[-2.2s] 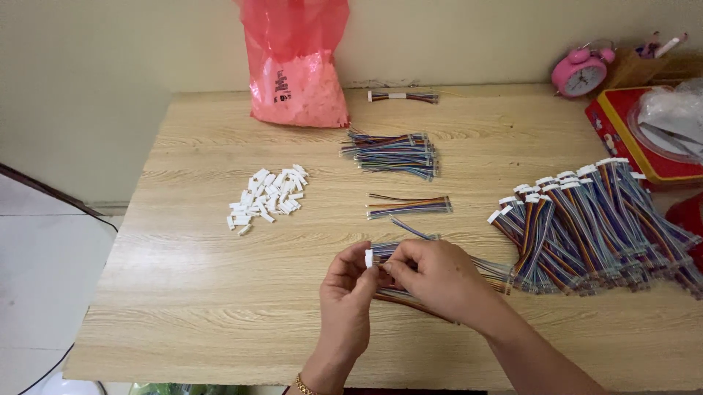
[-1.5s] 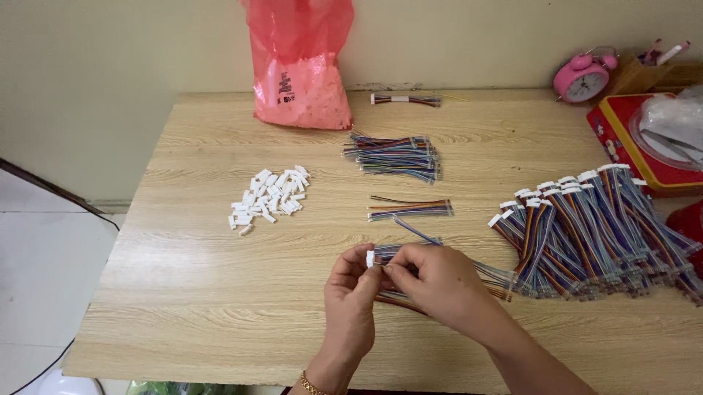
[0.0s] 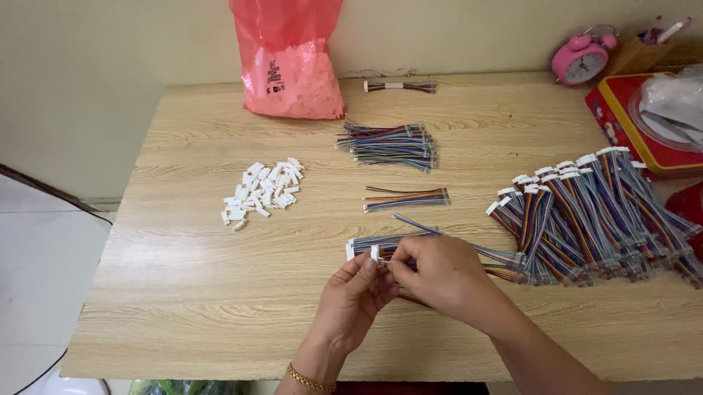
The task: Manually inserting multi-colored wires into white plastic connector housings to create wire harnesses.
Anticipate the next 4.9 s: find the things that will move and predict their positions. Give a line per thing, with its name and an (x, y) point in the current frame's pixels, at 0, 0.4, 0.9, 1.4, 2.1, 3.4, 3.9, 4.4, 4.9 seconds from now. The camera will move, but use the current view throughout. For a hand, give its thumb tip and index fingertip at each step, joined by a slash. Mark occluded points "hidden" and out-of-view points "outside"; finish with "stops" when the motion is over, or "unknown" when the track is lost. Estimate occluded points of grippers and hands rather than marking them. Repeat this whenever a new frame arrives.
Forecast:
white plastic connector housing: (375, 252) (378, 253) (380, 254) (381, 253) (379, 259) (375, 254) (378, 254) (351, 248) (331, 249)
multi-colored wire bundle: (448, 257) (450, 256) (451, 256) (452, 256) (451, 260) (442, 253) (443, 256) (405, 250) (394, 248)
left hand: (368, 260)/(379, 255) (368, 260)/(377, 266) (372, 262)/(381, 263) (376, 262)/(386, 260) (378, 267)/(387, 266) (374, 264)/(383, 266) (375, 261)/(384, 262) (351, 257)/(360, 255) (328, 253)/(337, 248)
right hand: (392, 265)/(402, 267) (391, 266)/(401, 269) (394, 264)/(403, 266) (396, 264)/(404, 266) (392, 272)/(402, 274) (386, 264)/(393, 267) (386, 270)/(394, 266) (401, 253)/(399, 242) (429, 246)/(432, 254)

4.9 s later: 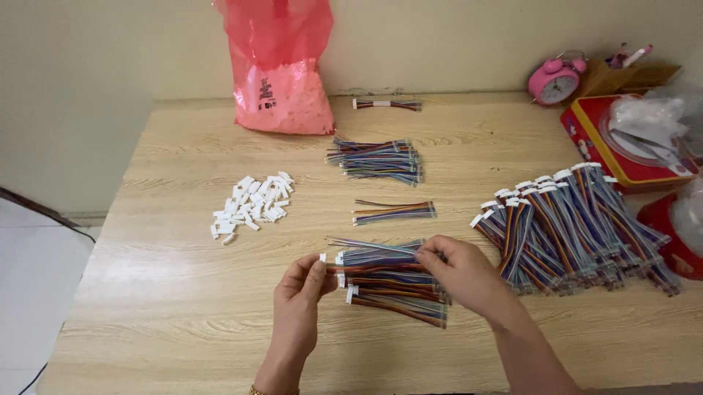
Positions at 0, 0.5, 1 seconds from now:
left hand: (320, 263)/(329, 258) (380, 266)/(366, 253) (403, 267)/(404, 267)
right hand: (419, 256)/(422, 264) (415, 259)/(416, 261) (408, 265)/(409, 268)

